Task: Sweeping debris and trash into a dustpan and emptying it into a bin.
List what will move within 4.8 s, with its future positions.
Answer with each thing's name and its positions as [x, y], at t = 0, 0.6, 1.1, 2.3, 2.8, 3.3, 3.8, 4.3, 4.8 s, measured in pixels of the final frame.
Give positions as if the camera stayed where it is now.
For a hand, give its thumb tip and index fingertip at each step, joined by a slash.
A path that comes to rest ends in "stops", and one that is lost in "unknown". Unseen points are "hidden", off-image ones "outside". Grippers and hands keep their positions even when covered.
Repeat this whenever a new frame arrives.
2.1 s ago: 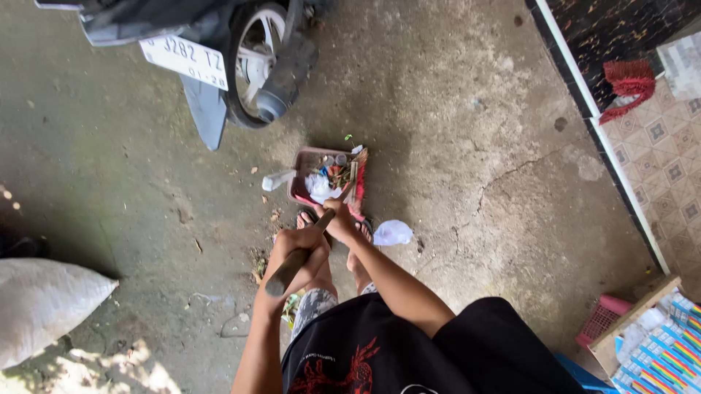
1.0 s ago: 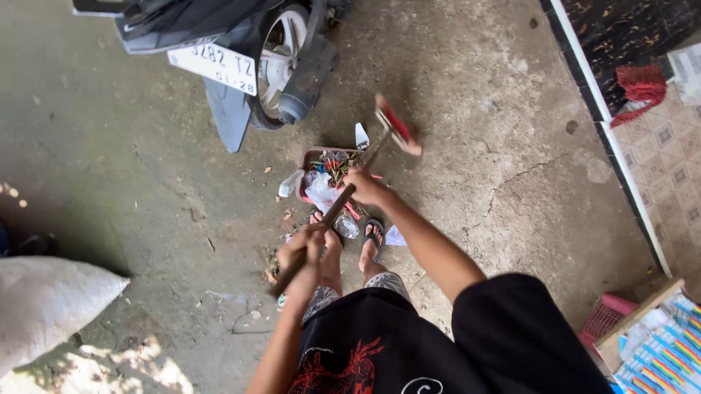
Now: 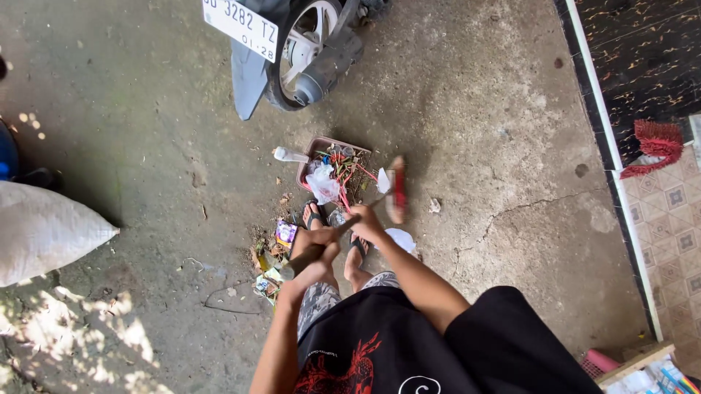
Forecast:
wooden-handled broom with red head: [359, 217] [347, 215] [406, 226] [343, 211] [405, 231] [402, 239] [341, 202] [330, 192] [380, 205]
pale lilac plastic bag: [400, 241] [400, 241] [400, 241] [400, 241] [400, 241] [435, 220] [380, 167] [372, 166] [414, 148]
tangled red string: [348, 186] [341, 186] [357, 183] [363, 175] [445, 117] stops
left hand: [336, 248]/[332, 241] [335, 251]/[329, 247] [379, 239]/[382, 238] [348, 254]/[344, 254] [381, 243]/[380, 246] [405, 252]/[407, 247] [319, 236]/[309, 237] [306, 211]/[308, 214] [346, 201]/[351, 202]
right hand: [343, 214]/[354, 222] [330, 206]/[341, 216] [394, 220]/[401, 229] [319, 210]/[332, 215] [391, 229]/[395, 234] [388, 229]/[392, 236] [325, 197]/[332, 205] [313, 193]/[316, 200] [367, 205]/[371, 212]

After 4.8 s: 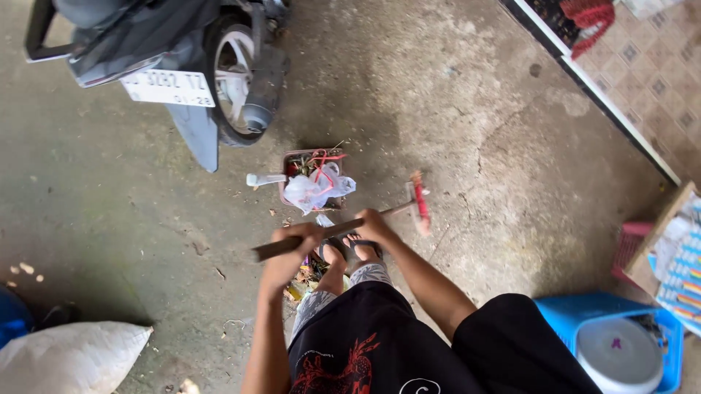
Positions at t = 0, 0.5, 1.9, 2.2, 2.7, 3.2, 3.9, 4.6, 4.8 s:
wooden-handled broom with red head: [359, 222] [375, 219] [380, 226] [361, 202] [382, 184] [418, 191] [385, 223] [405, 282] [408, 290]
left hand: [316, 239]/[321, 238] [363, 230]/[365, 229] [355, 230]/[352, 234] [348, 215]/[345, 218] [349, 204]/[347, 205] [388, 205]/[383, 211] [404, 265]/[399, 267] [448, 344]/[448, 353] [457, 370]/[453, 378]
right hand: [353, 223]/[360, 228] [363, 214]/[366, 220] [367, 221]/[370, 226] [348, 198]/[350, 202] [369, 183]/[375, 193] [407, 191]/[415, 195] [367, 231]/[378, 229] [383, 271]/[394, 268] [383, 280]/[395, 276]

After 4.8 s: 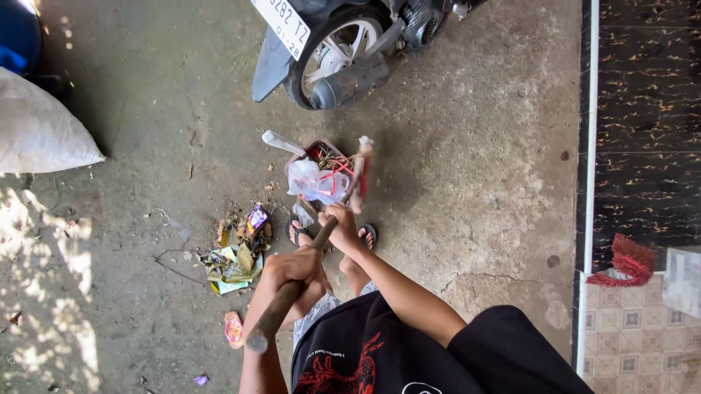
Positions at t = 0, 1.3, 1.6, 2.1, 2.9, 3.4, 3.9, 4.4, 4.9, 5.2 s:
wooden-handled broom with red head: [332, 222] [327, 212] [346, 227] [314, 210] [325, 175] [348, 166] [344, 211] [356, 339] [352, 392] outside
pink dustpan with white handle: [319, 172] [319, 172] [319, 172] [319, 172] [319, 172] [353, 142] [362, 175] [340, 237] [296, 283] [285, 307]
crumpled white plastic bag: [303, 176] [303, 176] [303, 176] [303, 176] [303, 176] [303, 176] [334, 166] [308, 233] [272, 291] [262, 318]
pale lilac plastic bag: [332, 187] [332, 187] [332, 187] [332, 187] [332, 187] [332, 187] [360, 191] [330, 259] [282, 316] [274, 343]
tangled red string: [334, 175] [334, 175] [334, 175] [334, 175] [334, 175] [334, 175] [360, 174] [337, 255] [295, 328] [281, 350]
left hand: [317, 280]/[309, 281] [304, 271]/[287, 271] [311, 250]/[302, 256] [282, 265]/[269, 266] [309, 175]/[307, 190] [341, 161]/[344, 170] [335, 201]/[340, 215] [338, 340]/[349, 338] outside/[352, 388] outside
right hand: [318, 215]/[329, 221] [322, 201]/[331, 208] [345, 221]/[351, 226] [315, 198]/[321, 206] [343, 149]/[340, 145] [352, 116]/[351, 114] [362, 139]/[363, 138] [349, 176]/[350, 174] [305, 220]/[307, 217] [278, 254]/[279, 254]

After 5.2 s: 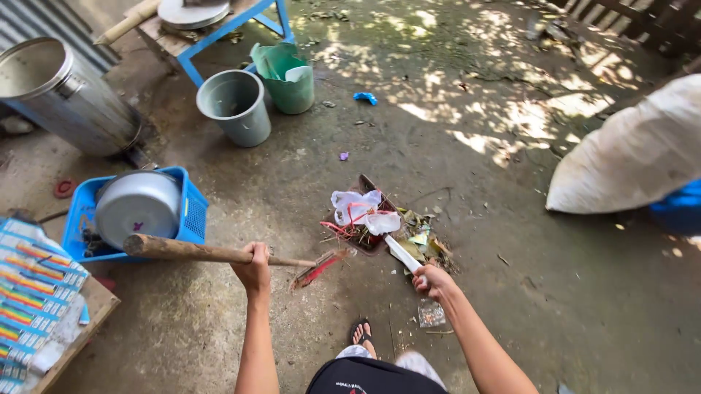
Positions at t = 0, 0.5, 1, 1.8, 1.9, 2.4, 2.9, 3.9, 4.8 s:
wooden-handled broom with red head: [263, 259] [260, 154] [240, 44] outside outside outside outside outside outside
pink dustpan with white handle: [367, 217] [353, 124] [323, 32] outside outside outside outside outside outside
crumpled white plastic bag: [382, 222] [367, 124] [330, 24] outside outside outside outside outside outside
pale lilac plastic bag: [354, 206] [340, 103] [308, 4] outside outside outside outside outside outside
tangled red string: [346, 223] [336, 118] [307, 15] outside outside outside outside outside outside
left hand: [259, 241]/[261, 255] [258, 141]/[262, 153] [234, 31]/[236, 43] outside outside outside outside outside outside
right hand: [413, 271]/[413, 269] [407, 164]/[407, 166] [384, 63]/[382, 68] outside outside outside [332, 1]/outside outside outside

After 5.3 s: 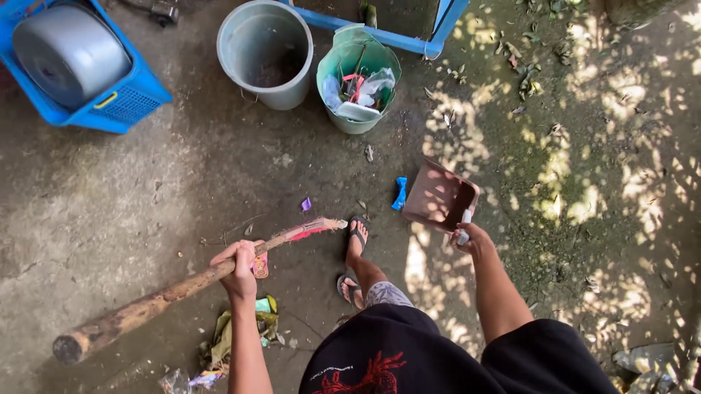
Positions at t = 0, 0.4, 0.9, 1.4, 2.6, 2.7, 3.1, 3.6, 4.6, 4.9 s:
wooden-handled broom with red head: [248, 254] [226, 303] [231, 362] [280, 335] [332, 280] [331, 278] [377, 223] [326, 235] [348, 279] [371, 311]
pink dustpan with white handle: [441, 198] [366, 218] [365, 256] [376, 254] [363, 263] stops
blue wrapper: [400, 193] [400, 193] [400, 193] [400, 193] [400, 193] [400, 193] [400, 193] [305, 241] [303, 265] [317, 325]
small purple wrapper: [307, 204] [307, 204] [307, 204] [307, 204] [307, 204] [307, 204] [307, 204] [307, 204] [303, 247] [333, 290]
left hand: [243, 244]/[245, 261] [217, 294]/[224, 307] [221, 356]/[232, 365] [275, 326]/[283, 339] [336, 314]/[343, 326] [333, 321]/[342, 332] [364, 251]/[367, 255] [317, 268]/[317, 277] [377, 323]/[384, 323] [390, 371]/[404, 379]
right hand: [455, 225]/[453, 228] [416, 244]/[415, 247] [377, 291]/[371, 299] [368, 303]/[372, 284] [338, 287]/[339, 282] [338, 282]/[338, 278] [371, 224]/[378, 217] [325, 235]/[334, 229] [364, 273]/[363, 269] [383, 301]/[383, 304]

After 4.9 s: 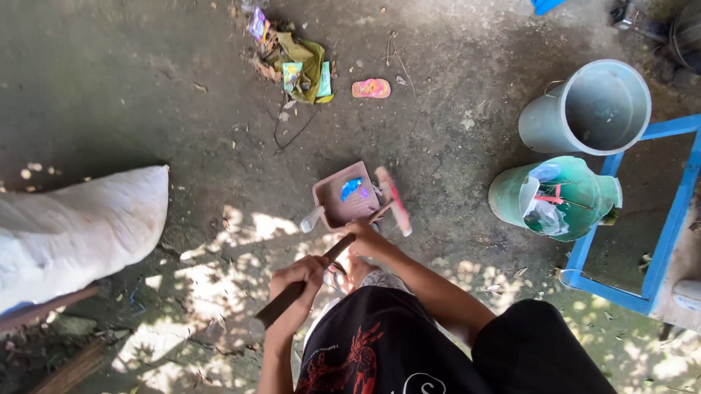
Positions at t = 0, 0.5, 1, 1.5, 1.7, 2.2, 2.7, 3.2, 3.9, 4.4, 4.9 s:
wooden-handled broom with red head: [352, 236] [326, 236] [339, 235] [347, 235] [314, 241] [382, 200] [369, 166] [299, 85] [264, 14] outside outside
pink dustpan with white handle: [345, 197] [345, 197] [345, 197] [345, 197] [345, 197] [336, 200] [319, 169] [202, 72] [203, 31] outside outside
blue wrapper: [350, 188] [304, 208] [304, 208] [304, 208] [304, 208] [311, 195] [275, 152] [153, 45] [179, 15] outside outside
small purple wrapper: [364, 193] [333, 202] [322, 207] [322, 207] [322, 207] [302, 177] [288, 156] [166, 50] [190, 20] outside outside
pile of leaves and green packets: [299, 69] [299, 69] [299, 69] [299, 69] [299, 69] [299, 69] [299, 69] [299, 69] [299, 69] [299, 69] [275, 39]
left hand: [323, 271]/[317, 284] [307, 279]/[299, 288] [323, 275]/[317, 279] [323, 270]/[319, 273] [296, 279]/[286, 284] [306, 219]/[292, 216] [234, 173]/[241, 173] [131, 73]/[133, 73] [151, 25]/[147, 23] outside outside
right hand: [345, 239]/[341, 239] [320, 231]/[330, 234] [335, 234]/[340, 236] [342, 233]/[350, 235] [310, 239]/[314, 239] [372, 203]/[378, 205] [355, 169]/[361, 167] [288, 89]/[299, 89] [251, 8]/[256, 13] [231, 8]/[232, 8] [195, 18]/[199, 20]

